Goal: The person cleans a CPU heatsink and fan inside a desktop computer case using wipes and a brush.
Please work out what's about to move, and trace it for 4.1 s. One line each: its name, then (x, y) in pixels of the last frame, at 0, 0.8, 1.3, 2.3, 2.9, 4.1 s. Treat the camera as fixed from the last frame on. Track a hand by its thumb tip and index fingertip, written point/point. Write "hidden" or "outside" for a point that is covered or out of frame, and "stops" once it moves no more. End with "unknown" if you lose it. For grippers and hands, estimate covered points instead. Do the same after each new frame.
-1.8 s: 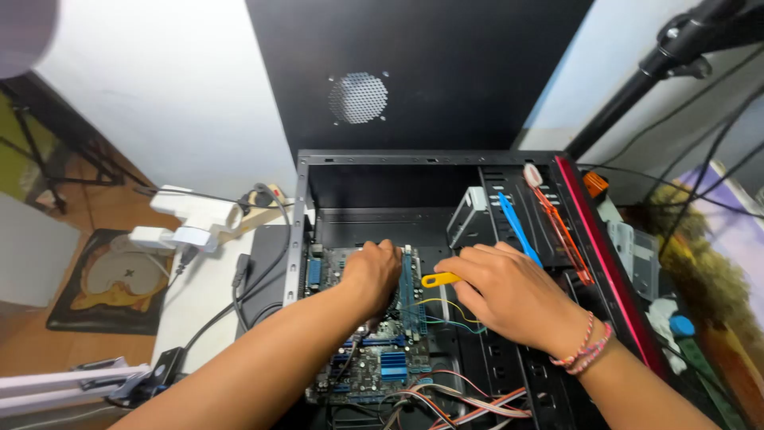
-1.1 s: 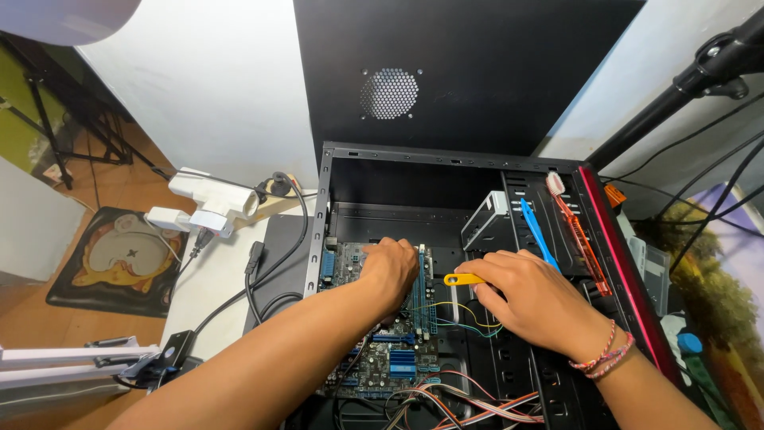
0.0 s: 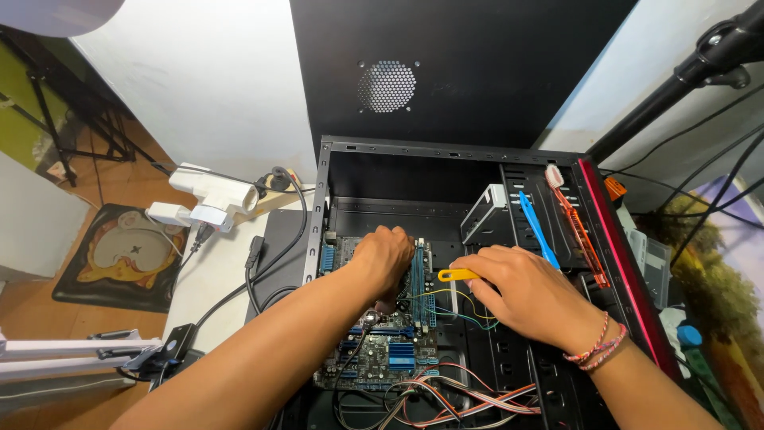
yellow-handled brush: (467, 275) (553, 326) (557, 328) (565, 331) stops
round CPU heatsink with fan: hidden hidden (409, 277) (386, 271) (394, 271) (401, 265)
left hand: (378, 308)/(387, 252) (380, 308)/(389, 259) (388, 305)/(394, 244) (381, 254)/(378, 231) (363, 250)/(363, 236) (384, 222)/(375, 211)
right hand: (471, 284)/(461, 268) (548, 342)/(553, 316) (417, 302)/(423, 246) (395, 307)/(393, 248) (396, 307)/(392, 244) (399, 304)/(403, 237)

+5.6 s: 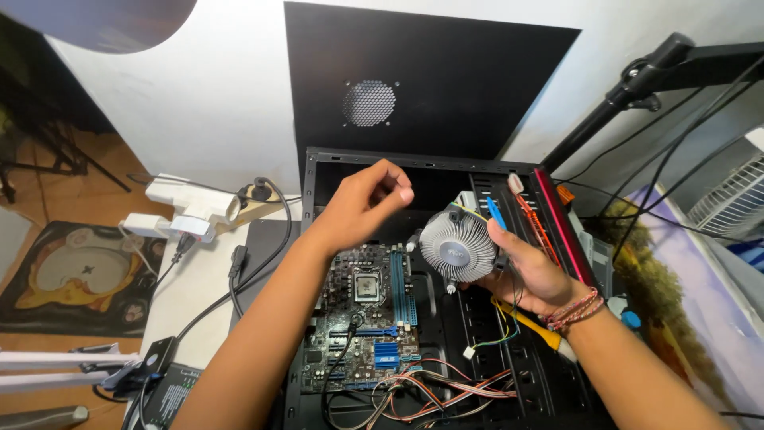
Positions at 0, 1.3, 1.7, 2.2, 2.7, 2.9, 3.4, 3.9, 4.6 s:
yellow-handled brush: (540, 331) (540, 331) (540, 331) (513, 331) (514, 309) (543, 308) (519, 229) (506, 224) (507, 215)
round CPU heatsink with fan: (456, 248) (482, 262) (507, 273) (514, 313) (515, 314) (518, 312) (540, 328) (544, 326) (535, 324)
left hand: (410, 195)/(403, 189) (467, 302)/(470, 225) (506, 316)/(497, 250) (509, 354)/(501, 288) (507, 351)/(505, 290) (510, 346)/(504, 285) (538, 366)/(518, 294) (542, 367)/(520, 275) (533, 356)/(518, 266)
right hand: (493, 224)/(454, 237) (533, 226)/(476, 268) (586, 245)/(525, 275) (547, 344)/(553, 316) (566, 330)/(572, 328) (596, 325)/(599, 322) (556, 244)/(563, 242) (544, 227)/(548, 229) (556, 228)/(563, 229)

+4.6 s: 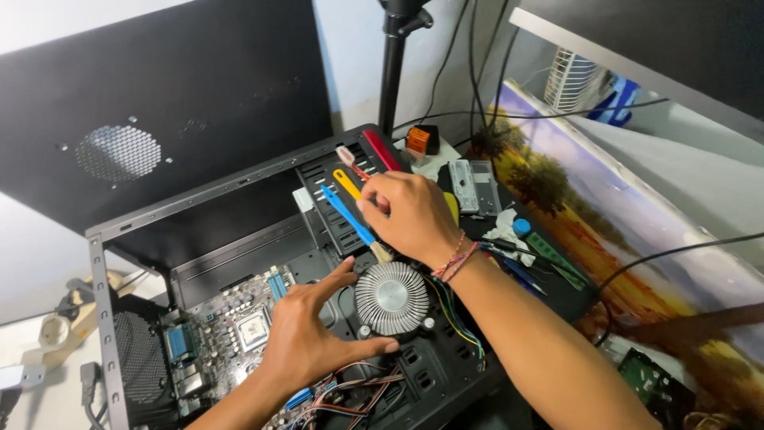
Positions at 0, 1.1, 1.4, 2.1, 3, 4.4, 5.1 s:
yellow-handled brush: (353, 191) (370, 207) stops
crumpled white wipe: (505, 229) (505, 229) (512, 228) (507, 232) (518, 255) (386, 300) (402, 281)
left hand: (387, 350)/(352, 256) (318, 299)/(313, 279) (294, 302)/(295, 287) (279, 317)/(288, 301) (301, 304)/(303, 289) (359, 327)/(363, 289) (371, 325)/(376, 298)
right hand: (360, 203)/(370, 200) (545, 225)/(543, 221) (537, 235)/(510, 220) (523, 225)/(523, 216) (520, 236)/(524, 224) (383, 321)/(382, 278) (400, 299)/(401, 272)

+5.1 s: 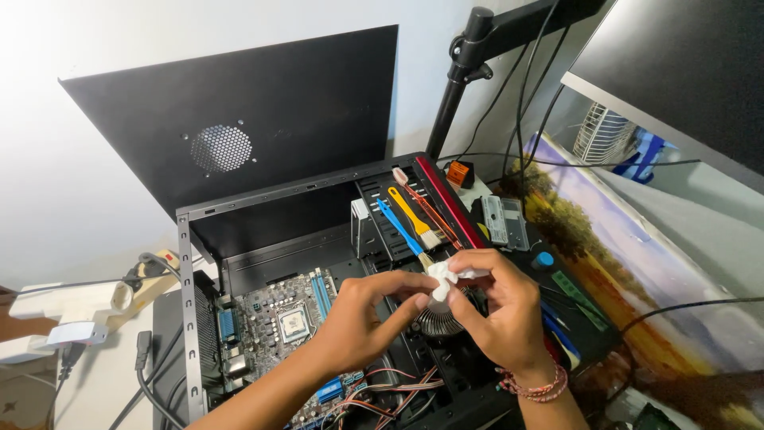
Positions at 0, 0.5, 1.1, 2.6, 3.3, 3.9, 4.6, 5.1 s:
round CPU heatsink with fan: (439, 318) (439, 318) (445, 301) (442, 309) stops
crumpled white wipe: (446, 279) (489, 256) (471, 282) (447, 289) (447, 286) (452, 303) (477, 289) (472, 284)
left hand: (428, 306)/(433, 285) (428, 327)/(413, 251) (424, 349)/(445, 235) (429, 332)/(436, 234) (431, 331)/(437, 234) (426, 332)/(438, 235) stops
right hand: (450, 291)/(455, 266) (483, 263)/(485, 241) (466, 283)/(467, 265) (452, 291)/(444, 276) (455, 288)/(451, 272) (451, 298)/(449, 287) (491, 284)/(487, 269) (473, 293)/(480, 271)

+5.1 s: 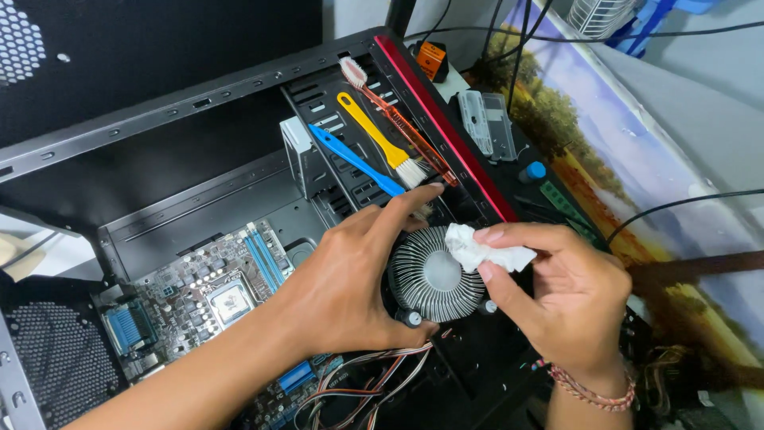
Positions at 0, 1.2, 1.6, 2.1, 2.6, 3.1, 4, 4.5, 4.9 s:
crumpled white wipe: (483, 251) (455, 286) (503, 260) (471, 263) (452, 281) (458, 295) (459, 292) (455, 272) (458, 296)
right hand: (486, 263)/(496, 232) (465, 298)/(477, 248) (508, 270)/(540, 226) (481, 269)/(488, 221) (464, 282)/(458, 246) (470, 295)/(462, 252) (464, 289)/(461, 263) (464, 276)/(469, 230) (462, 294)/(465, 261)

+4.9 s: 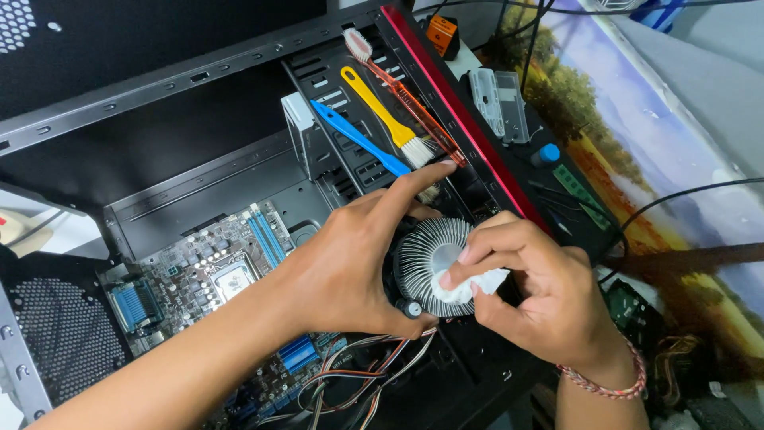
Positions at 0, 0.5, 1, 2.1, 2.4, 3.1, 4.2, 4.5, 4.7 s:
crumpled white wipe: (467, 284) (471, 252) (484, 277) (490, 254) (497, 277) (470, 263) (484, 257) (485, 299) (489, 261)
right hand: (472, 282)/(475, 248) (476, 256)/(480, 222) (480, 273)/(484, 248) (496, 248)/(507, 207) (499, 271)/(500, 231) (478, 263)/(478, 232) (489, 254)/(491, 224) (489, 290)/(481, 273) (495, 256)/(492, 237)

